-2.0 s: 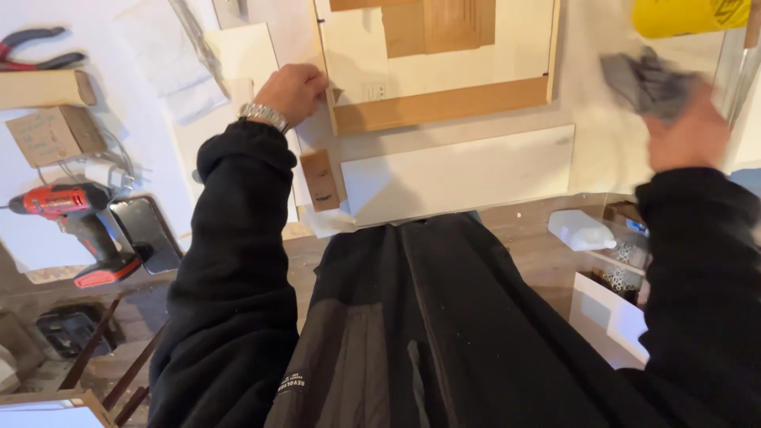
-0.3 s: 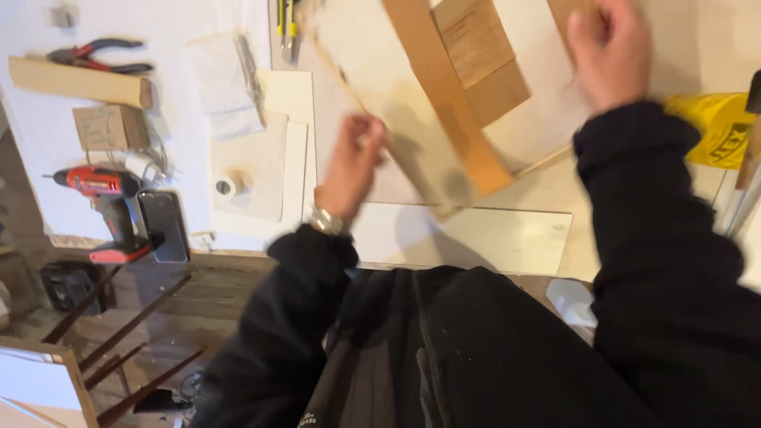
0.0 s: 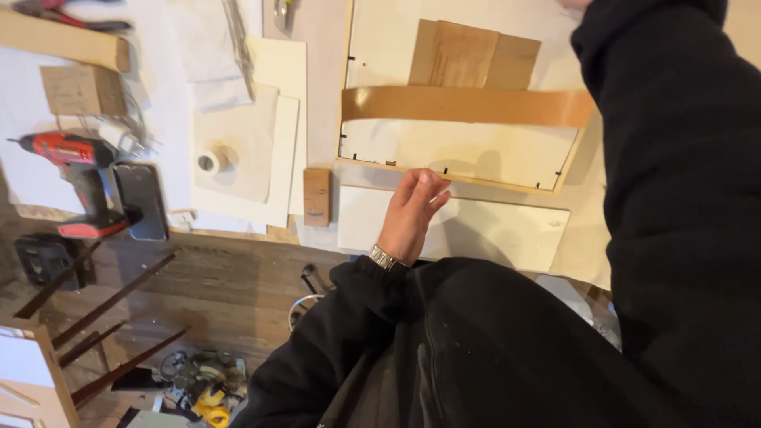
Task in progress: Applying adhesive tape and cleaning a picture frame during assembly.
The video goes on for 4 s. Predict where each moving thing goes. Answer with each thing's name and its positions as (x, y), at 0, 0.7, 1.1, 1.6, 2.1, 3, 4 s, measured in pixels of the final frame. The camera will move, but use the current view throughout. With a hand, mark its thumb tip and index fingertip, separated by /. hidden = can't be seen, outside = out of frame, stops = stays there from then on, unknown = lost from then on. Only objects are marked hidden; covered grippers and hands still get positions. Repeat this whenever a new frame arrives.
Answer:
wooden picture frame: (464, 83) (427, 106) stops
brown paper tape strip: (466, 105) (466, 105) (428, 152) (411, 246) (391, 293) (399, 274) (412, 231)
left hand: (424, 174)/(436, 176) (426, 197)/(428, 200) (368, 67)/(336, 44) (324, 207)/(324, 203) (367, 267)/(364, 260) (311, 240)/(308, 238) (330, 226)/(325, 226)

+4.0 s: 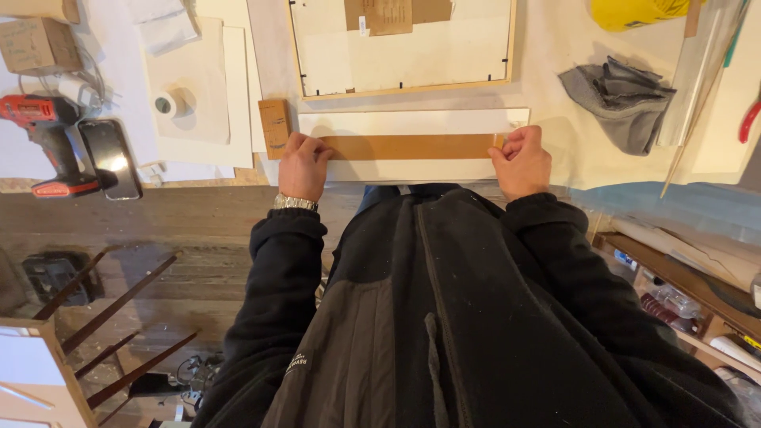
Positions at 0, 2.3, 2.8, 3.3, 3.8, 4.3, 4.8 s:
yellow and black utility knife: hidden (268, 149) (264, 170) (264, 170) (266, 168) stops
black foam brush with wooden handle: (693, 17) (620, 68) (358, 164) (494, 156) (395, 162) (399, 161) (419, 168)
left hand: (328, 151)/(323, 151) (291, 155)/(263, 123) (285, 173)/(267, 153) (285, 174)/(270, 153) (287, 173)/(272, 153) (289, 171)/(274, 151) (291, 170)/(279, 151)
right hand: (491, 148)/(515, 138) (655, 97)/(645, 100) (359, 163)/(367, 161) (503, 157)/(510, 158) (407, 176)/(398, 174) (411, 170)/(403, 170) (429, 177)/(424, 172)

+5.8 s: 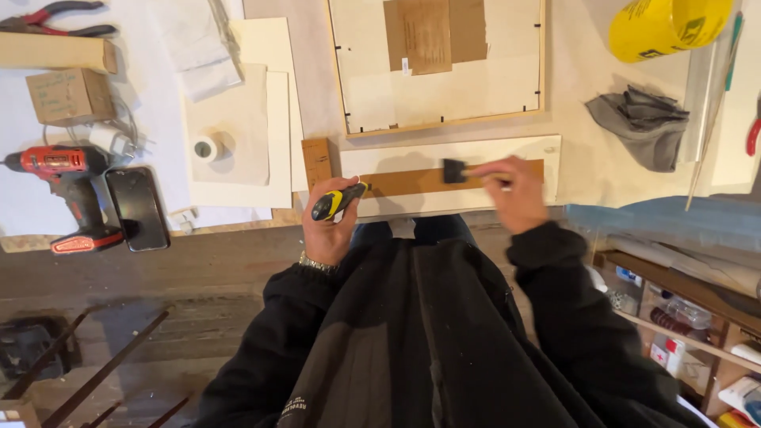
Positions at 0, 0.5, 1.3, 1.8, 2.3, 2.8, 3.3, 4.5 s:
wooden picture frame: (438, 55) (438, 55) (430, 59) (432, 69) (437, 92) stops
yellow and black utility knife: (338, 200) (338, 200) (313, 143) (312, 132) (315, 178) (311, 221) (316, 216) (321, 221)
black foam brush with wooden handle: (473, 172) (556, 164) (560, 135) (561, 137) (547, 165) (429, 201) (464, 182) (553, 177)
left hand: (355, 199)/(350, 183) (357, 199)/(348, 181) (317, 122)/(327, 120) (313, 113)/(324, 109) (321, 173)/(320, 160) (333, 219)/(319, 205) (337, 213)/(324, 202) (339, 216)/(327, 205)
right hand: (488, 179)/(476, 177) (576, 170)/(566, 166) (557, 89)/(553, 123) (559, 90)/(555, 122) (600, 131)/(574, 154) (441, 196)/(440, 192) (471, 180)/(472, 179) (571, 180)/(569, 175)

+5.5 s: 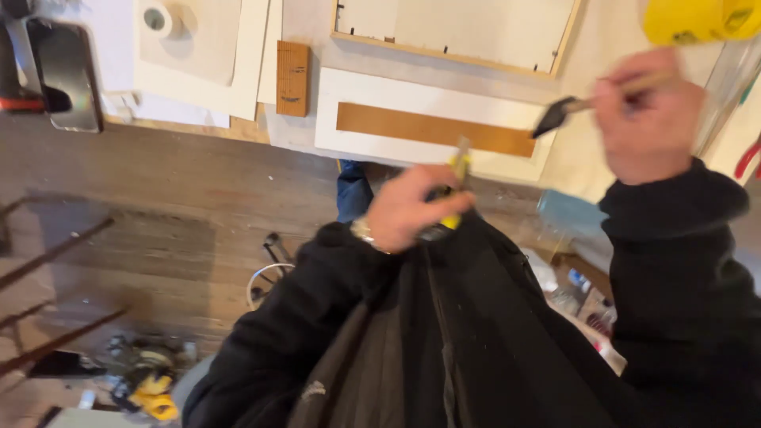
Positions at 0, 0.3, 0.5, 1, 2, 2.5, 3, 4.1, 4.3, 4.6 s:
yellow and black utility knife: (452, 196) (508, 178) (511, 174) (508, 163) (508, 161) (510, 163) (511, 159) (296, 37) outside outside
black foam brush with wooden handle: (589, 102) (483, 100) (461, 104) (337, 82) (422, 107) (327, 100) (359, 107) (679, 88) (692, 86) (757, 27)
left hand: (447, 206)/(465, 191) (509, 208)/(529, 187) (514, 197)/(530, 177) (509, 182)/(526, 163) (509, 183)/(526, 163) (511, 183)/(528, 163) (509, 180)/(528, 160) (304, 32)/(283, 15) outside outside
right hand: (603, 80)/(617, 94) (469, 108)/(487, 87) (446, 111)/(463, 93) (327, 91)/(339, 77) (394, 109)/(406, 97) (318, 111)/(326, 94) (346, 113)/(356, 99) (655, 133)/(676, 109) (653, 129)/(675, 109) (716, 77)/(728, 60)

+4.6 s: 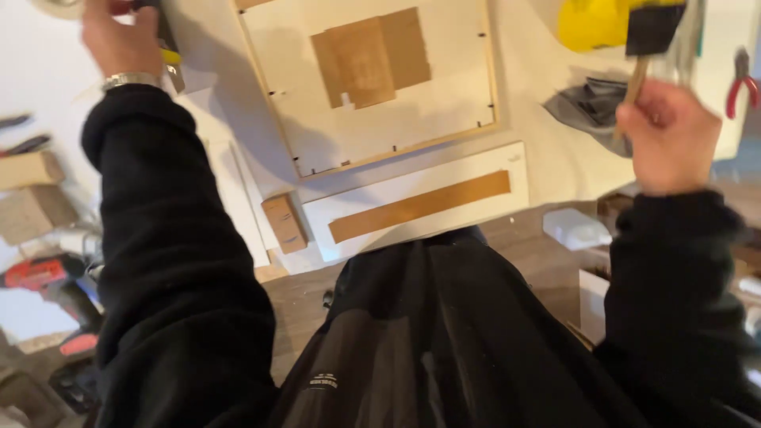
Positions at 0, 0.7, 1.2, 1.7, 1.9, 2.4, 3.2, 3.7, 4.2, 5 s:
brown paper tape strip: (421, 206) (421, 206) (398, 211) (395, 217) (393, 216) (382, 137) (378, 140) (387, 131) stops
black foam brush with wooden handle: (642, 62) (671, 31) hidden hidden hidden hidden hidden hidden hidden hidden
left hand: (147, 18)/outside (295, 237)/(291, 229) (295, 250)/(298, 239) (296, 252)/(294, 250) (288, 231)/(286, 231) (273, 179)/(245, 168) (274, 182)/(249, 172) (279, 190)/(264, 179) (351, 215)/(300, 180) (348, 210)/(301, 176)
right hand: (625, 112)/(630, 95) (534, 155)/(537, 149) (498, 195)/(492, 187) (481, 199)/(479, 194) (484, 175)/(484, 167) (477, 124)/(485, 112) (472, 124)/(486, 116) (474, 126)/(488, 117) (479, 123)/(492, 112) (480, 120)/(494, 113)

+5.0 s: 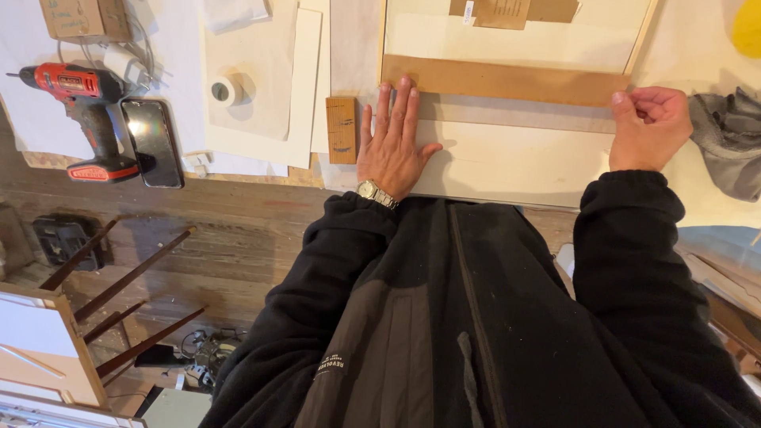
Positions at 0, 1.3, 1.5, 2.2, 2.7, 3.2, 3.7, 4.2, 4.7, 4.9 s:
brown paper tape strip: (504, 81) (500, 87) (499, 88) (505, 86) (503, 87) (500, 89) (499, 88) (514, 93) stops
grey cloth: (729, 140) (729, 140) (729, 140) (729, 140) (729, 140) (729, 140) (729, 140) (729, 140) (679, 164) (609, 160)
left hand: (443, 146)/(411, 90) (460, 162)/(435, 99) (520, 178)/(510, 108) (525, 162)/(515, 101) (537, 173)/(539, 112) (535, 170)/(541, 109) (553, 179)/(570, 119) (616, 207)/(622, 175) (638, 157)/(621, 139) (604, 151)/(599, 121)
right hand: (617, 99)/(639, 95) (615, 103)/(636, 102) (613, 102)/(634, 103) (614, 105)/(637, 105) (613, 104)/(635, 107) (610, 104)/(630, 110) (619, 111)/(640, 118) (729, 172)/outside (721, 167)/(707, 141) (642, 163)/(620, 140)

